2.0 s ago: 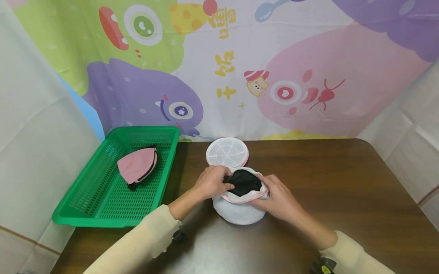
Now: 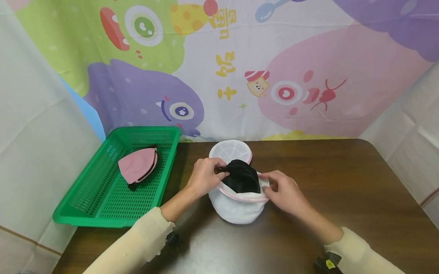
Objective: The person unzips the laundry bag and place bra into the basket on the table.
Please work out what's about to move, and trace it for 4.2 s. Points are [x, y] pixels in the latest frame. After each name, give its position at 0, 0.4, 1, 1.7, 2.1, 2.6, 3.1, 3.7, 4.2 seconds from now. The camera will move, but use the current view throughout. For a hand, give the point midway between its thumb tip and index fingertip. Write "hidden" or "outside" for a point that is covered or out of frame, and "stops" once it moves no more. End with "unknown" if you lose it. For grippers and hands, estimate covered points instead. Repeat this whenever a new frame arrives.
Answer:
black bra: [241, 177] [240, 179] [241, 182] [241, 180] [241, 179] [240, 176] [237, 174] [235, 170] [232, 164]
left hand: [225, 170] [225, 172] [227, 174] [226, 172] [225, 171] [223, 168] [221, 165] [217, 162] [214, 158]

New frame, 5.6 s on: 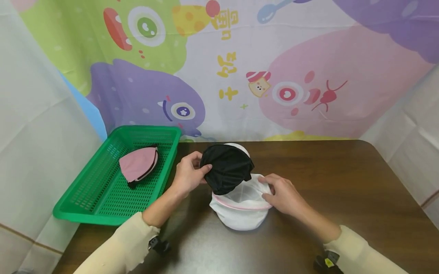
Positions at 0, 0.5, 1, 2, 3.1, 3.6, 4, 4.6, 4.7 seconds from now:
black bra: [226, 167] [224, 172] [219, 171] [198, 169] [171, 162] [162, 161] [154, 159] [144, 156] [143, 155]
left hand: [209, 164] [207, 168] [203, 166] [185, 161] [158, 153] [150, 152] [145, 154] [133, 150] [133, 150]

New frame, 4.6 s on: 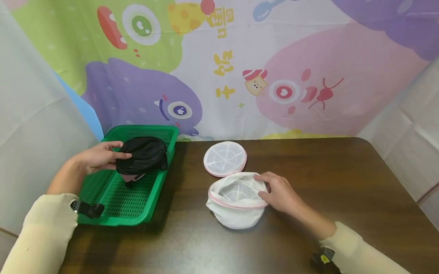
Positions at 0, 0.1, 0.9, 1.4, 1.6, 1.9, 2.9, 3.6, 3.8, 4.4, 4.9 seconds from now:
black bra: [141, 155] [140, 155] [134, 157] [133, 151] [134, 147] [134, 143] [138, 149] [136, 153] [136, 153] [139, 152] [140, 152]
left hand: [130, 149] [130, 150] [123, 157] [117, 151] [119, 150] [121, 147] [126, 154] [123, 159] [123, 158] [130, 159] [125, 155]

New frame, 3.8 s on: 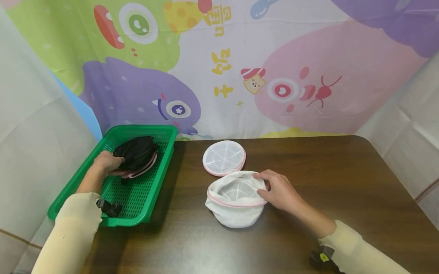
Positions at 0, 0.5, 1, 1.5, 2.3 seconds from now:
left hand: [122, 158] [128, 159] [124, 154] [132, 152] [158, 146]

